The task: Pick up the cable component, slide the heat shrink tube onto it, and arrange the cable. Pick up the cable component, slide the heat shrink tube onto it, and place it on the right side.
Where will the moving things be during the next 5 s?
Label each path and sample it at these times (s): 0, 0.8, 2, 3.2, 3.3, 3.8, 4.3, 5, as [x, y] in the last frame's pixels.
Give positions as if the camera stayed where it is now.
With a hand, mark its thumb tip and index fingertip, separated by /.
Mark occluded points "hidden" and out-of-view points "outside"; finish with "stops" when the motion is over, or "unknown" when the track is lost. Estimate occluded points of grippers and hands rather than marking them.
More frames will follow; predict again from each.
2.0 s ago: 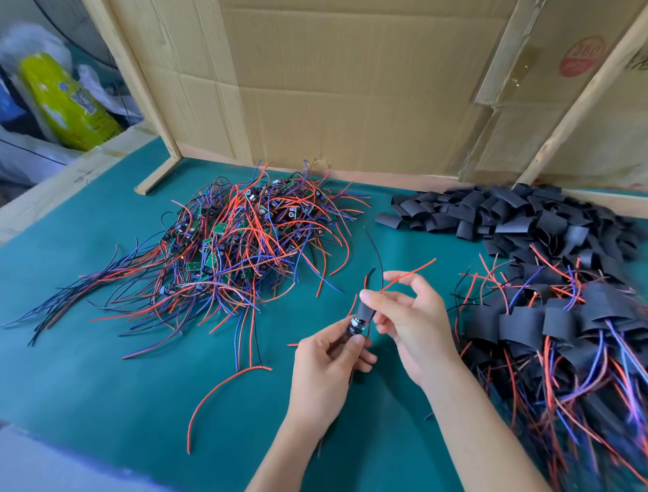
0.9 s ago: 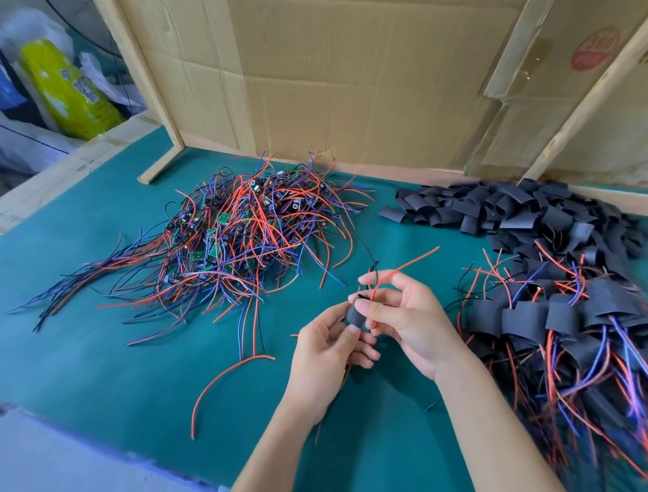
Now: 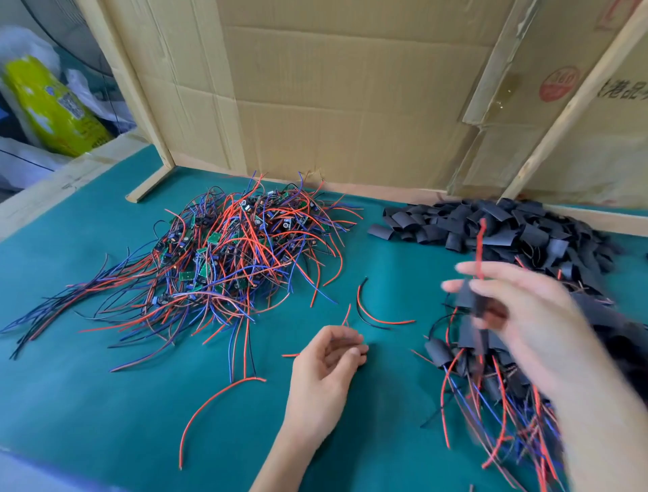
small circuit board with red and orange wires: hidden hidden [345, 362] [346, 367] [349, 367] [348, 381] [353, 378] [351, 366]
black heat shrink tube: hidden hidden hidden [435, 263] [421, 272] [366, 344] [400, 280] [383, 311]
left hand: [352, 353]/[358, 344] [349, 364]/[367, 360] [344, 346]/[358, 340] [348, 343]/[361, 331] [353, 343]/[361, 325] [345, 347]/[363, 330] [349, 353]/[365, 338] [360, 345]/[363, 340]
right hand: [472, 291]/[457, 275] [340, 278]/[345, 275] [440, 255]/[436, 250] [441, 247]/[441, 231] [425, 255]/[426, 242] [348, 367]/[353, 333] [383, 282]/[390, 270] [372, 306]/[374, 313]

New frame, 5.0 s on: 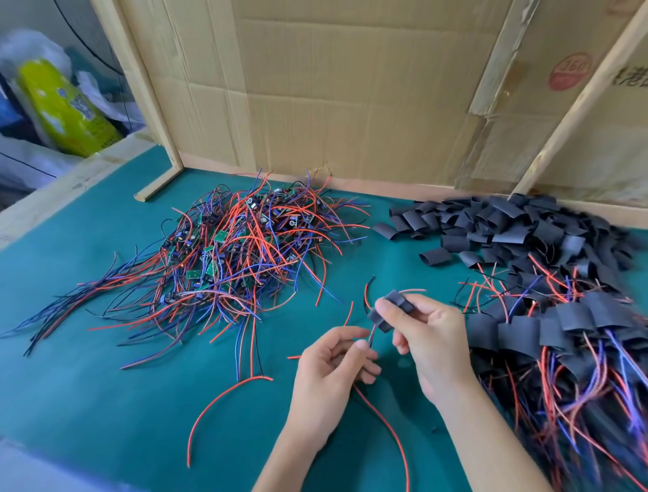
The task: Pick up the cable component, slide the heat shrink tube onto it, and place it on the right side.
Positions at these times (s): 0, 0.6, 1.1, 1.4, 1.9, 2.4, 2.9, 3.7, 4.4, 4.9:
small circuit board with red and orange wires: [357, 365] [376, 350] [367, 337] [363, 338] [363, 333] [362, 342] [568, 317] hidden hidden hidden
black heat shrink tube: [390, 309] [401, 308] [383, 316] [373, 323] [371, 320] [365, 337] [563, 324] hidden hidden hidden
small circuit board with blue, orange and red wires: hidden hidden hidden hidden hidden hidden hidden [297, 266] [368, 334] [328, 315]
left hand: [366, 344]/[370, 339] [379, 365]/[373, 346] [372, 352]/[356, 336] [362, 350]/[354, 334] [358, 341]/[349, 326] [364, 346]/[349, 341] [353, 350]/[359, 345] [351, 351]/[360, 344] [339, 348]/[352, 328] [354, 353]/[362, 339]
right hand: [379, 304]/[381, 312] [389, 295]/[393, 302] [369, 304]/[377, 314] [362, 311]/[374, 321] [370, 312]/[363, 313] [359, 324]/[348, 324] [574, 267]/[602, 267] [323, 258]/[331, 271] [374, 377]/[393, 395] [325, 270]/[354, 288]

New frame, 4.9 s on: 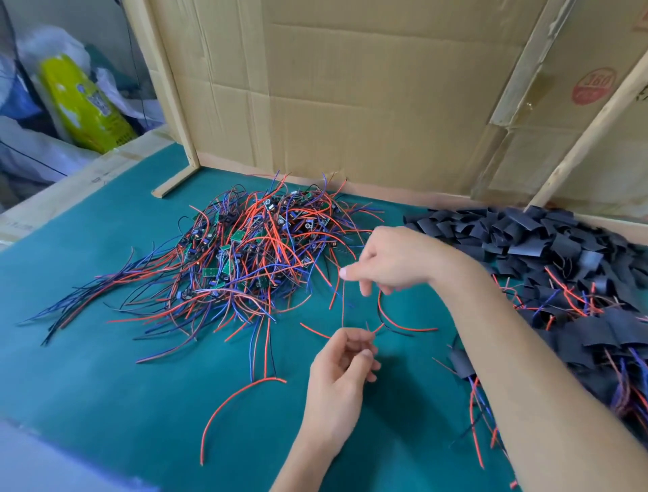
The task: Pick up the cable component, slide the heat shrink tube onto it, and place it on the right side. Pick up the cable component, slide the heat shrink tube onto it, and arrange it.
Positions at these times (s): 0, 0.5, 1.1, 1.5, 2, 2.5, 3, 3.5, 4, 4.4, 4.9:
small circuit board with blue, orange and red wires: [343, 320] [344, 320] [353, 325] [358, 361] [358, 368] [357, 369] [366, 388] [362, 370] [363, 370] [362, 369] [363, 364]
black heat shrink tube: [451, 266] [451, 266] [451, 266] [451, 266] [433, 266] [438, 297] [438, 311] [442, 300] [428, 304] [421, 307] [385, 322]
left hand: [368, 359]/[376, 345] [361, 348]/[371, 344] [346, 329]/[353, 346] [356, 346]/[361, 335] [363, 346]/[383, 333] [362, 348]/[372, 322] [380, 331]/[391, 332] [362, 336]/[383, 322] [359, 332]/[383, 315] [358, 339]/[390, 323] [363, 334]/[372, 322]
right hand: [342, 275]/[370, 294] [331, 269]/[339, 284] [384, 419]/[401, 428] [398, 380]/[399, 372] [448, 272]/[439, 270] [418, 304]/[419, 279] [410, 304]/[418, 296] [433, 288]/[434, 281] [438, 294]/[437, 286] [428, 295]/[428, 291] [384, 311]/[399, 296]

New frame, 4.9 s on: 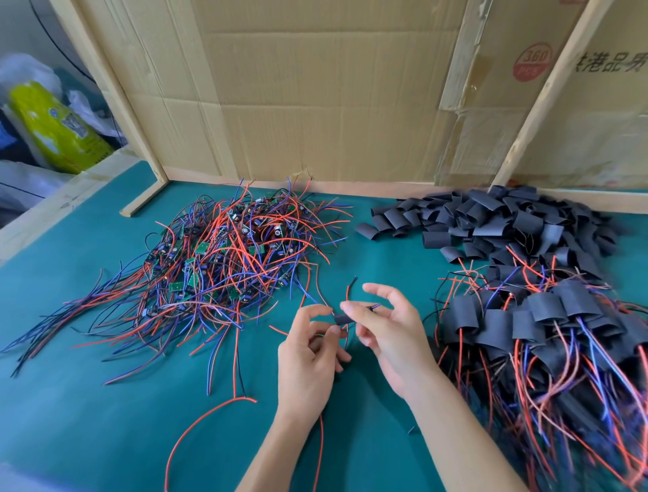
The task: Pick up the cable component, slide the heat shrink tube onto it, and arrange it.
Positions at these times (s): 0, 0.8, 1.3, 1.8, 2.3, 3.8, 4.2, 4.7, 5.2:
small circuit board with blue, orange and red wires: [329, 360] [342, 335] [340, 331] [339, 329] [346, 328] hidden [515, 353] stops
black heat shrink tube: [347, 317] [399, 286] [352, 318] [358, 314] [358, 317] hidden [514, 354] stops
small circuit board with red, black and blue wires: hidden hidden hidden hidden hidden hidden hidden [273, 296] [317, 321]
left hand: [329, 330]/[335, 318] [342, 344]/[348, 327] [336, 337]/[348, 322] [333, 339]/[335, 329] [338, 333]/[334, 329] [342, 326]/[345, 342] [343, 327]/[346, 341] [341, 330]/[344, 337] [320, 312]/[333, 310]
right hand: [346, 306]/[362, 289] [405, 282]/[413, 274] [352, 305]/[365, 293] [349, 303]/[355, 287] [352, 301]/[358, 286] [337, 258]/[336, 247] [296, 275]/[293, 273] [323, 283]/[328, 289] [369, 359]/[376, 366]

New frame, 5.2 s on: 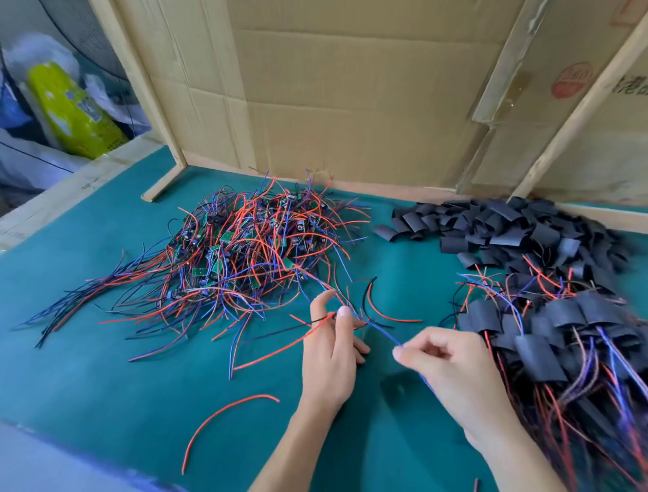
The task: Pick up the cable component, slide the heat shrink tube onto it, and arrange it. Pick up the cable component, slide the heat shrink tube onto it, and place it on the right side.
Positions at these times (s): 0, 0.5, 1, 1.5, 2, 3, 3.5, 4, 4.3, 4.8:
small circuit board with red, black and blue wires: [342, 314] [353, 327] [358, 348] [357, 367] [357, 363] [364, 352] [353, 375] [347, 379] [347, 379] [350, 383]
black heat shrink tube: [468, 260] [441, 265] [408, 272] [368, 281] [354, 302] [383, 299] [361, 318] [360, 317] [399, 278] [393, 282]
left hand: [346, 306]/[357, 306] [362, 319]/[367, 326] [357, 310]/[347, 350] [366, 315]/[347, 357] [367, 320]/[346, 359] [361, 316]/[369, 332] [352, 313]/[362, 307] [341, 314]/[359, 304] [353, 322]/[370, 310] [366, 326]/[384, 321]
right hand: [392, 356]/[399, 362] [423, 258]/[426, 263] [469, 257]/[464, 239] [359, 277]/[368, 274] [348, 315]/[358, 297] [360, 307]/[380, 301] [348, 329]/[363, 326] [357, 318]/[352, 313] [401, 281]/[413, 275] [395, 283]/[410, 276]

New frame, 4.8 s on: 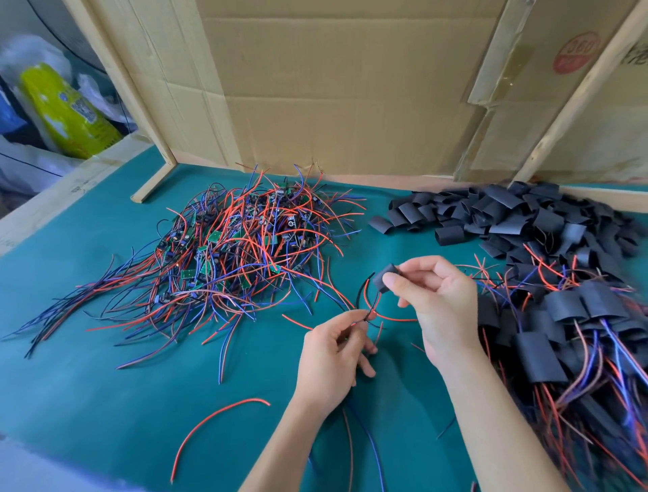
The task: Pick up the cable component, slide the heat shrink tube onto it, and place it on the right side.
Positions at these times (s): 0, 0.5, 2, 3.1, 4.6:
small circuit board with red, black and blue wires: [344, 383] [345, 380] [351, 345] [336, 311] [380, 305]
black heat shrink tube: [385, 278] [355, 322] [354, 324] [331, 306] [379, 299]
left hand: [360, 323]/[378, 319] [354, 336]/[359, 316] [349, 322]/[361, 314] [335, 324]/[331, 297] [348, 327]/[350, 306]
right hand: [388, 279]/[404, 271] [353, 315]/[355, 304] [383, 273]/[383, 275] [344, 319]/[337, 302] [375, 321]/[367, 291]

